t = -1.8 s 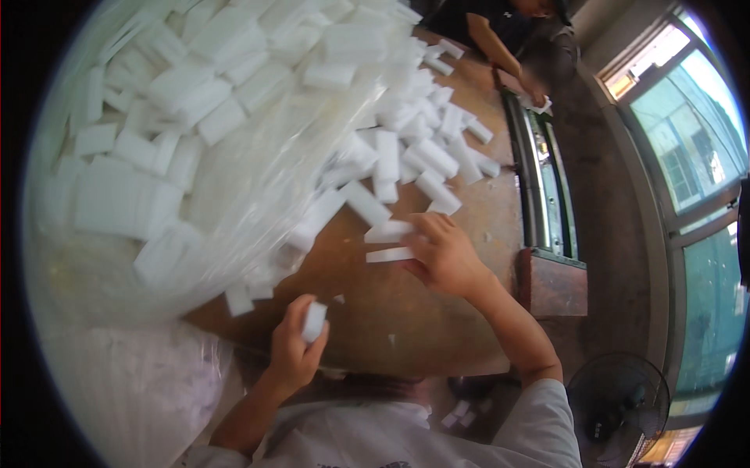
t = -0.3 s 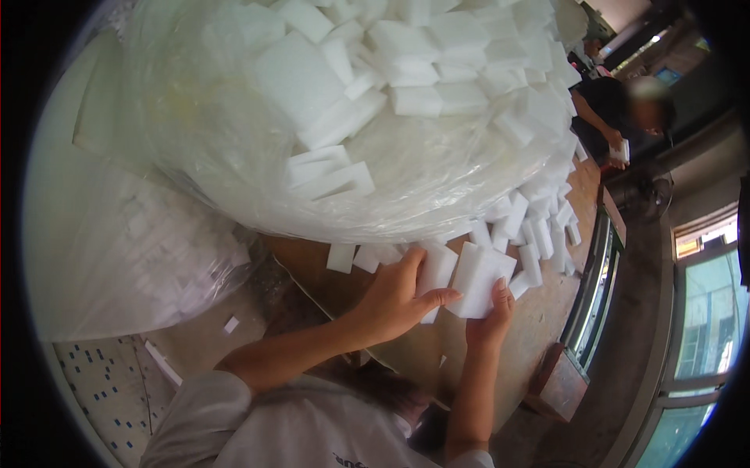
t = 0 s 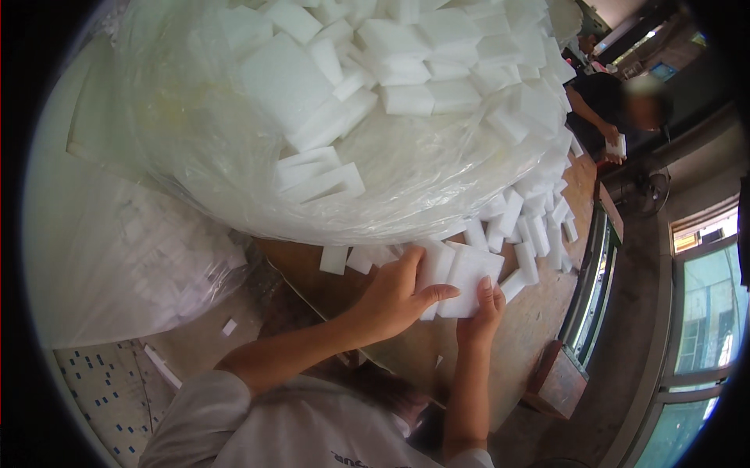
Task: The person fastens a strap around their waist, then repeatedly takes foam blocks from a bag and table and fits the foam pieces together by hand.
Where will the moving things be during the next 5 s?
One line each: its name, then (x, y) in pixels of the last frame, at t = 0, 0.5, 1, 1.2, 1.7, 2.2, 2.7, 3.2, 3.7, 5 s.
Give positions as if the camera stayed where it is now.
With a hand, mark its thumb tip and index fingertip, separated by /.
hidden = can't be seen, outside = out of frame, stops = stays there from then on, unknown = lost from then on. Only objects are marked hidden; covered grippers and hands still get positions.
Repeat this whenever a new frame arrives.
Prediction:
small white foam block: (432, 271) (426, 285) (420, 292) (402, 299) hidden hidden hidden hidden hidden hidden
pair of white foam slabs: (471, 281) (464, 302) (458, 308) (442, 312) hidden hidden hidden hidden hidden hidden
small white foam block: (475, 234) (475, 234) (475, 234) (475, 234) (475, 234) (461, 257) (443, 284) (349, 330) (440, 309) (392, 333)
pair of white foam slabs: hidden hidden hidden hidden hidden hidden hidden hidden (555, 195) (584, 295)
oblong white foam block: (443, 233) (443, 233) (443, 233) (443, 233) (443, 233) (438, 239) (432, 245) (444, 290) stops
left hand: (447, 293)/(434, 260) (443, 309)/(434, 262) (423, 323)/(428, 268) (404, 344)/(403, 291) unknown
right hand: (487, 278)/(473, 270) (455, 323)/(459, 297) (444, 333)/(449, 309) (445, 329)/(444, 307) (464, 295)/(477, 272) (479, 254)/(497, 236) (433, 321)/(449, 316) (552, 142)/(566, 112) (550, 225)/(583, 182) (582, 310)/(588, 300)

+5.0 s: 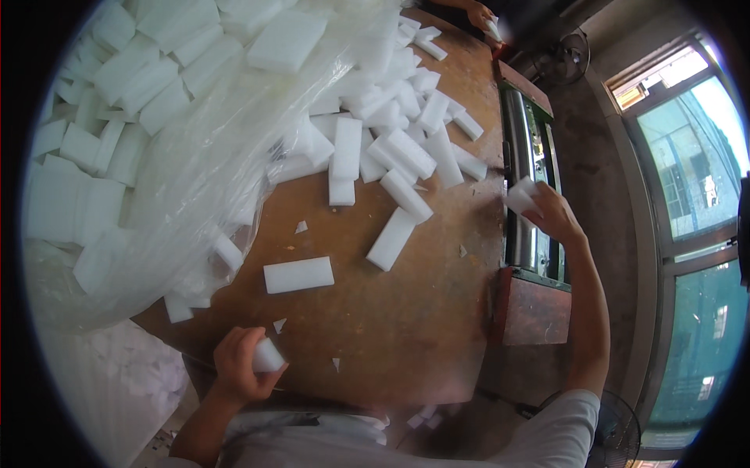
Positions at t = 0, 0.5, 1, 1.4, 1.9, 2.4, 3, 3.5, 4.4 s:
small white foam block: (267, 356) (258, 340) (241, 296) (259, 288) (230, 331) (242, 341) hidden hidden hidden
pair of white foam slabs: (523, 197) (517, 262) (302, 280) (288, 292) (268, 347) (278, 333) hidden hidden hidden
small white foam block: (347, 149) (347, 149) (347, 149) (347, 149) (347, 149) (347, 149) (369, 156) (178, 322) (256, 342)
pair of white foam slabs: (287, 41) (287, 41) (287, 41) (287, 41) (287, 41) (287, 41) (287, 41) (287, 41) (449, 255)
left hand: (284, 364)/(263, 330) (265, 346)/(258, 313) (225, 297)/(229, 268) (240, 298)/(242, 267) (203, 357)/(222, 310) (262, 378)/(211, 308) unknown
right hand: (527, 216)/(531, 201) (524, 268)/(523, 264) (305, 286)/(303, 266) (298, 304)/(302, 283) (279, 372)/(282, 329) (286, 358)/(288, 323) (367, 172)/(381, 140) (238, 247)/(210, 203) (454, 275)/(468, 253)

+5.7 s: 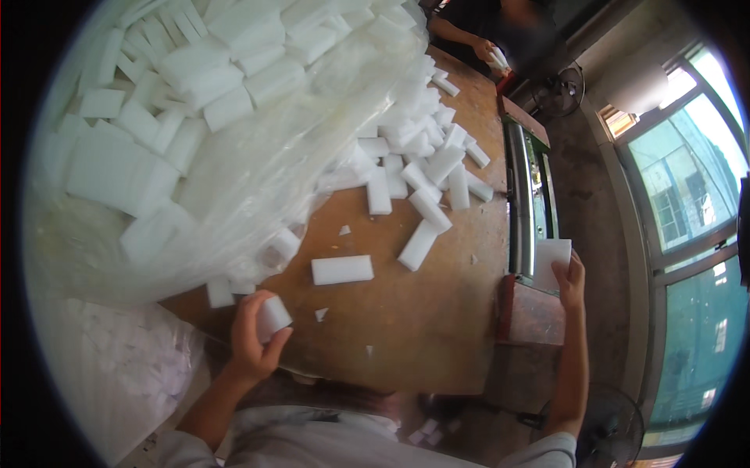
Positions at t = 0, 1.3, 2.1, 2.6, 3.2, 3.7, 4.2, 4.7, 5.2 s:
small white foam block: (272, 317) (291, 306) hidden hidden hidden hidden hidden hidden hidden
pair of white foam slabs: (552, 262) (351, 314) hidden hidden hidden hidden hidden hidden hidden
small white foam block: (379, 192) (379, 192) (383, 197) (339, 235) (316, 321) (308, 330) (289, 332) (290, 325) (283, 320)
pair of white foam slabs: (275, 83) (275, 83) (275, 83) (275, 83) (293, 71) (337, 106) (440, 295) (542, 221) (556, 260)
left hand: (285, 329)/(265, 295) (317, 322)/(300, 274) unknown
right hand: (551, 264)/(554, 252) (352, 346)/(345, 317) (362, 231)/(372, 195) (358, 268)/(351, 241) (299, 90)/(291, 60) (386, 109)/(381, 88) (458, 301)/(461, 295) (538, 236)/(544, 221) (557, 267)/(562, 248)

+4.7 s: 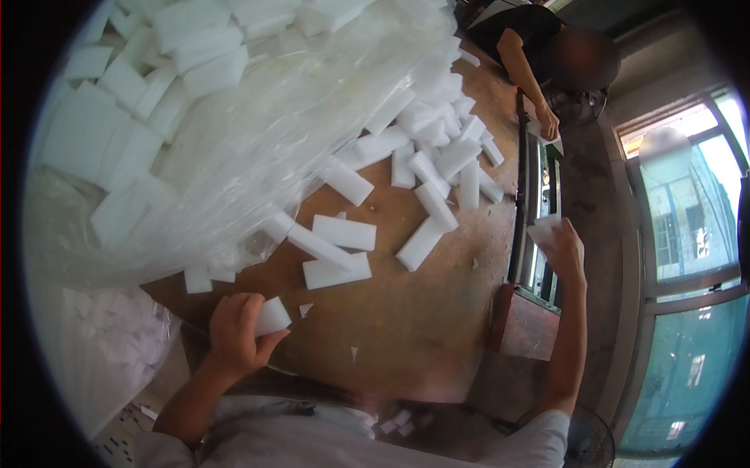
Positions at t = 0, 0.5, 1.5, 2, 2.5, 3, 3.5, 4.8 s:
small white foam block: (271, 317) (264, 312) (285, 284) (256, 327) (284, 302) hidden hidden hidden
pair of white foam slabs: (546, 232) (553, 272) (338, 290) (323, 328) (334, 297) hidden hidden hidden
small white foam block: (420, 243) (420, 243) (420, 243) (420, 243) (420, 243) (420, 253) (232, 311) (314, 336)
left hand: (284, 333)/(262, 298) (276, 327)/(253, 288) (303, 297)/(293, 261) (271, 351)/(288, 272) (307, 329)/(277, 264) unknown
right hand: (539, 246)/(547, 232) (552, 279)/(560, 261) (361, 287)/(367, 254) (325, 363)/(324, 321) (339, 305)/(349, 280) (431, 268)/(413, 235) (228, 339)/(227, 287) (377, 404)/(403, 313)

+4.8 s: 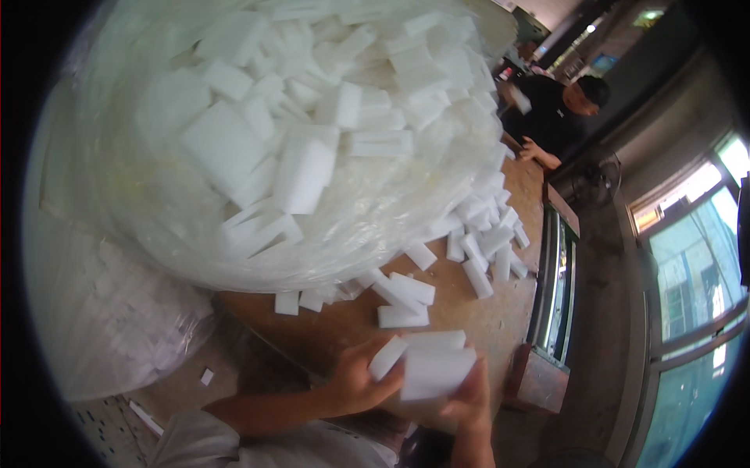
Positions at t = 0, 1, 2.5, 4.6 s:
small white foam block: (388, 357) (378, 346) (382, 313) hidden
pair of white foam slabs: (437, 365) (561, 299) (422, 321) hidden
left hand: (405, 372)/(404, 340) (367, 358)/(373, 326) (391, 319)/(382, 292) unknown
right hand: (432, 411)/(456, 344) (555, 314)/(562, 303) (435, 322)/(427, 307) (478, 282)/(491, 260)

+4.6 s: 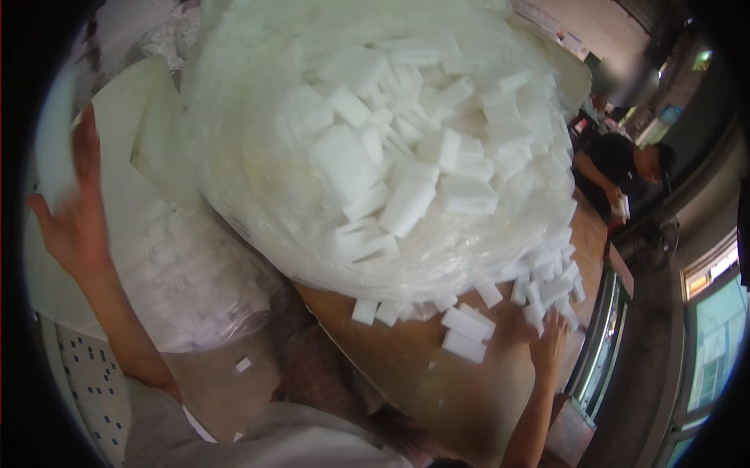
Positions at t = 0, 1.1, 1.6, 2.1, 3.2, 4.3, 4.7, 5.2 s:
small white foam block: (534, 321) (439, 338) (390, 369) (401, 360) (441, 333) (431, 345) (415, 349) (421, 371)
pair of white foam slabs: (466, 195) (544, 233) (510, 348) (597, 344) (477, 343) (470, 354) (455, 362) (454, 385)
right hand: (534, 328)/(549, 309) (550, 250)/(576, 229) (504, 363)/(517, 354) (589, 357)/(596, 350) (491, 342)/(487, 333) (449, 371)/(460, 355) (496, 383)/(489, 356) (455, 371)/(455, 363)

